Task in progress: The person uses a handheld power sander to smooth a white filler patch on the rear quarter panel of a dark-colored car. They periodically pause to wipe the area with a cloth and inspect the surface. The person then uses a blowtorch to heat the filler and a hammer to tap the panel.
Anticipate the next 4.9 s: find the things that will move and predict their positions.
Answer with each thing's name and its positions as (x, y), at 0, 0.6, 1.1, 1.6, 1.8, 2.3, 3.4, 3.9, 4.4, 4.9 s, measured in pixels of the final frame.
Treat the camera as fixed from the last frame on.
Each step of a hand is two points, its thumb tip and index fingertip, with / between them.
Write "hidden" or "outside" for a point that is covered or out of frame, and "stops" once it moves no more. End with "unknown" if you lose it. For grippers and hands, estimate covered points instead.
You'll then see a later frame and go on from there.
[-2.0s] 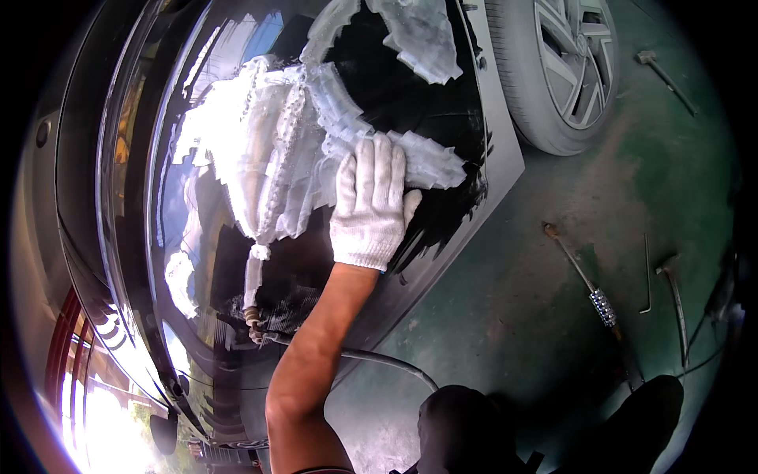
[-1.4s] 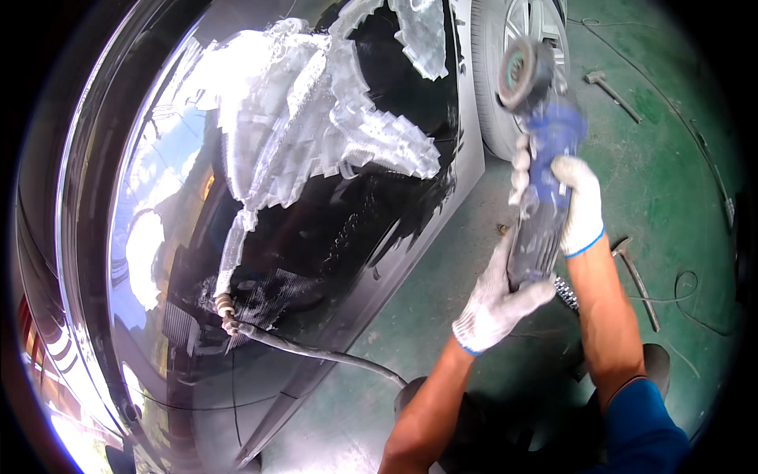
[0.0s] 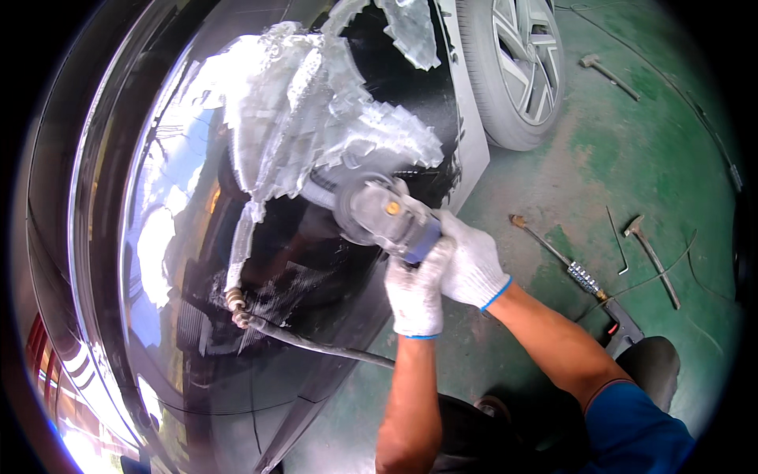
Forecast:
blue and gray angle grinder: (405, 230) (400, 213) (431, 211) (409, 186) (432, 203) (420, 192) (391, 164) (443, 202) (453, 191) (457, 190)
left hand: (446, 245)/(424, 221) (437, 232)/(422, 215) (460, 230)/(448, 217) (447, 203)/(434, 189) (463, 220)/(448, 212) (453, 207)/(437, 194) (434, 171)/(414, 166) (473, 212)/(460, 203) (478, 207)/(466, 201) (483, 206)/(472, 200)
right hand: (423, 253)/(430, 226) (417, 237)/(424, 209) (437, 240)/(451, 219) (432, 219)/(445, 197) (446, 234)/(462, 215) (431, 217)/(443, 196) (417, 188)/(421, 165) (453, 218)/(462, 205) (457, 216)/(472, 202) (465, 216)/(481, 201)

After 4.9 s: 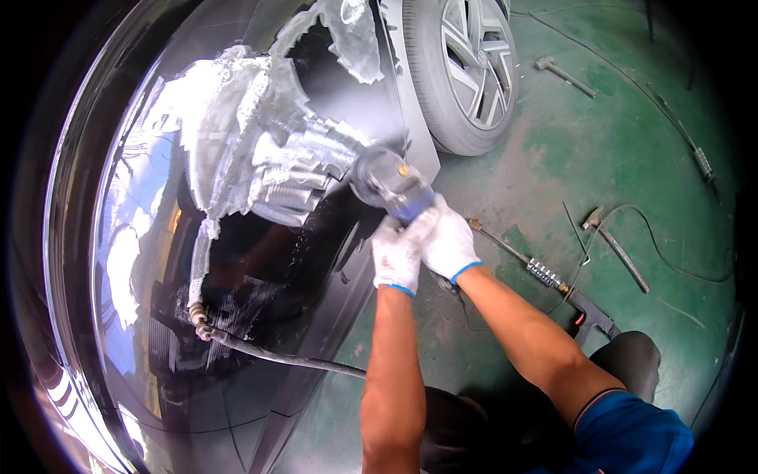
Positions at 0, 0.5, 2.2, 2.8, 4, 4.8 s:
blue and gray angle grinder: (405, 198) (402, 183) (421, 201) (408, 196) (371, 201) (367, 202)
left hand: (430, 211)/(421, 206) (429, 199)/(423, 191) (446, 210)/(439, 206) (433, 206)/(420, 199) (406, 219)/(391, 205) (401, 217)/(392, 203)
right hand: (414, 222)/(430, 207) (415, 206)/(427, 195) (435, 222)/(447, 213) (414, 217)/(430, 205) (394, 226)/(403, 211) (394, 225)/(406, 207)

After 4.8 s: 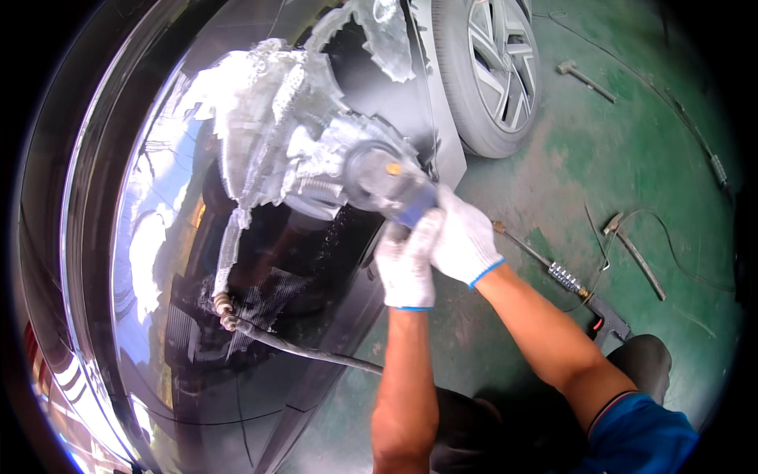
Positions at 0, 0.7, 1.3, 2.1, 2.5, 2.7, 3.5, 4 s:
blue and gray angle grinder: (403, 198) (403, 189) (416, 193) (393, 209) (395, 203) (428, 210) (424, 201) (411, 223)
left hand: (436, 214)/(427, 200) (437, 210)/(430, 198) (446, 213)/(441, 202) (426, 226)/(413, 210) (430, 221)/(418, 206) (451, 226)/(441, 215) (453, 221)/(443, 211) (441, 238)/(426, 224)
right hand: (428, 222)/(439, 205) (430, 216)/(442, 199) (437, 221)/(451, 205) (416, 234)/(427, 217) (418, 230)/(429, 210) (438, 233)/(451, 218) (441, 228)/(454, 210) (429, 248)/(441, 232)

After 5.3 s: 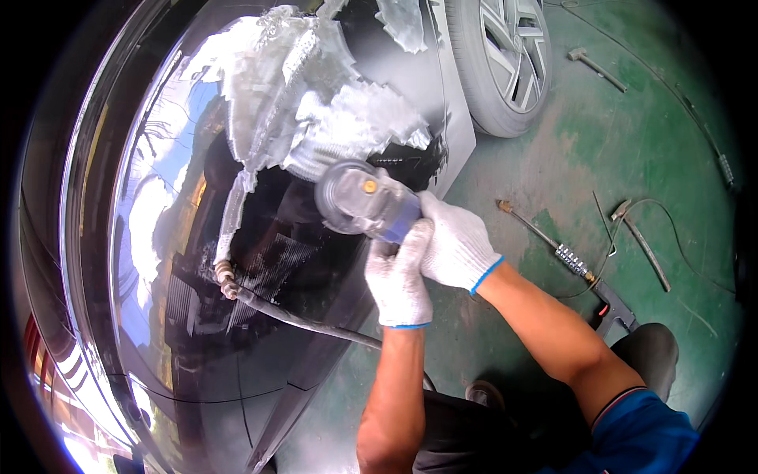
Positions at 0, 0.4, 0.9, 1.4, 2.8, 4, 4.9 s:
blue and gray angle grinder: (386, 213) (403, 211) (391, 187) (397, 184) (408, 200) (359, 203) (421, 195)
left hand: (420, 223)/(406, 206) (430, 227)/(416, 210) (424, 207)/(412, 187) (431, 208)/(418, 188) (438, 222)/(427, 210) (395, 225)/(383, 203) (444, 219)/(429, 219)
right hand: (408, 235)/(421, 212) (417, 236)/(431, 217) (414, 217)/(429, 196) (421, 217)/(435, 199) (427, 231)/(441, 215) (386, 232)/(398, 209) (413, 234)/(414, 213)

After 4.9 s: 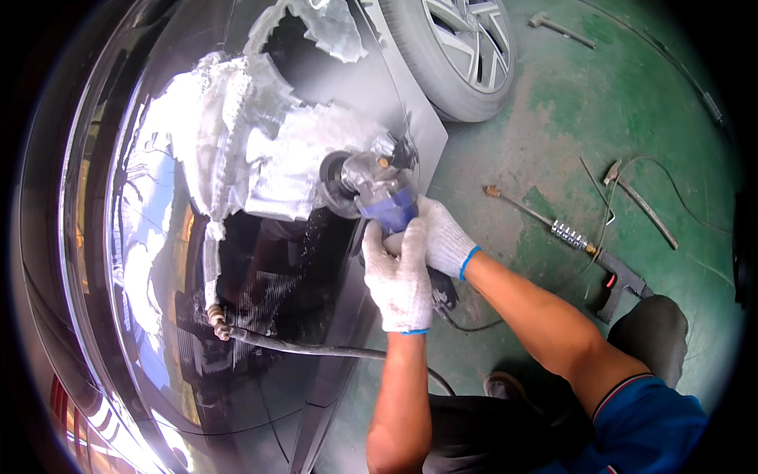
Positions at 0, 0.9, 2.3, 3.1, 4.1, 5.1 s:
blue and gray angle grinder: (387, 205) (376, 186) (346, 188) (332, 176) (542, 94) (568, 90)
left hand: (413, 226)/(399, 228) (418, 221)/(370, 216) (379, 230)/(351, 221) (366, 192)/(360, 176) (370, 198)/(355, 153) (365, 245)/(370, 205)
right hand: (388, 246)/(387, 223) (374, 233)/(369, 201) (369, 220)/(382, 184) (371, 190)/(372, 155) (519, 86)/(525, 81) (555, 69)/(551, 77)

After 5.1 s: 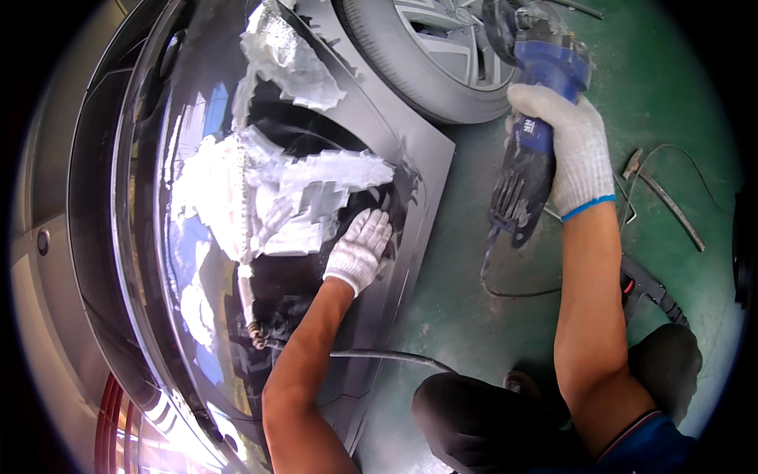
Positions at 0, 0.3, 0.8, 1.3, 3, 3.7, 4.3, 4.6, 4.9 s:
blue and gray angle grinder: (540, 107) (547, 107) (526, 119) (397, 220) (404, 204) (403, 204) (404, 212) (411, 210) (398, 222)
left hand: (384, 259)/(386, 224) (331, 271)/(319, 232) (374, 254)/(353, 222) (420, 235)/(424, 222) (420, 222)/(425, 213) (422, 224)/(427, 214) (428, 227)/(427, 217) (432, 227)/(431, 218) (422, 235)/(418, 223)
right hand: (517, 89)/(523, 92) (532, 84)/(532, 92) (503, 107)/(512, 106) (420, 237)/(428, 217) (423, 225)/(437, 210) (426, 227)/(439, 212) (427, 231)/(438, 214) (433, 231)/(443, 215) (421, 237)/(430, 221)

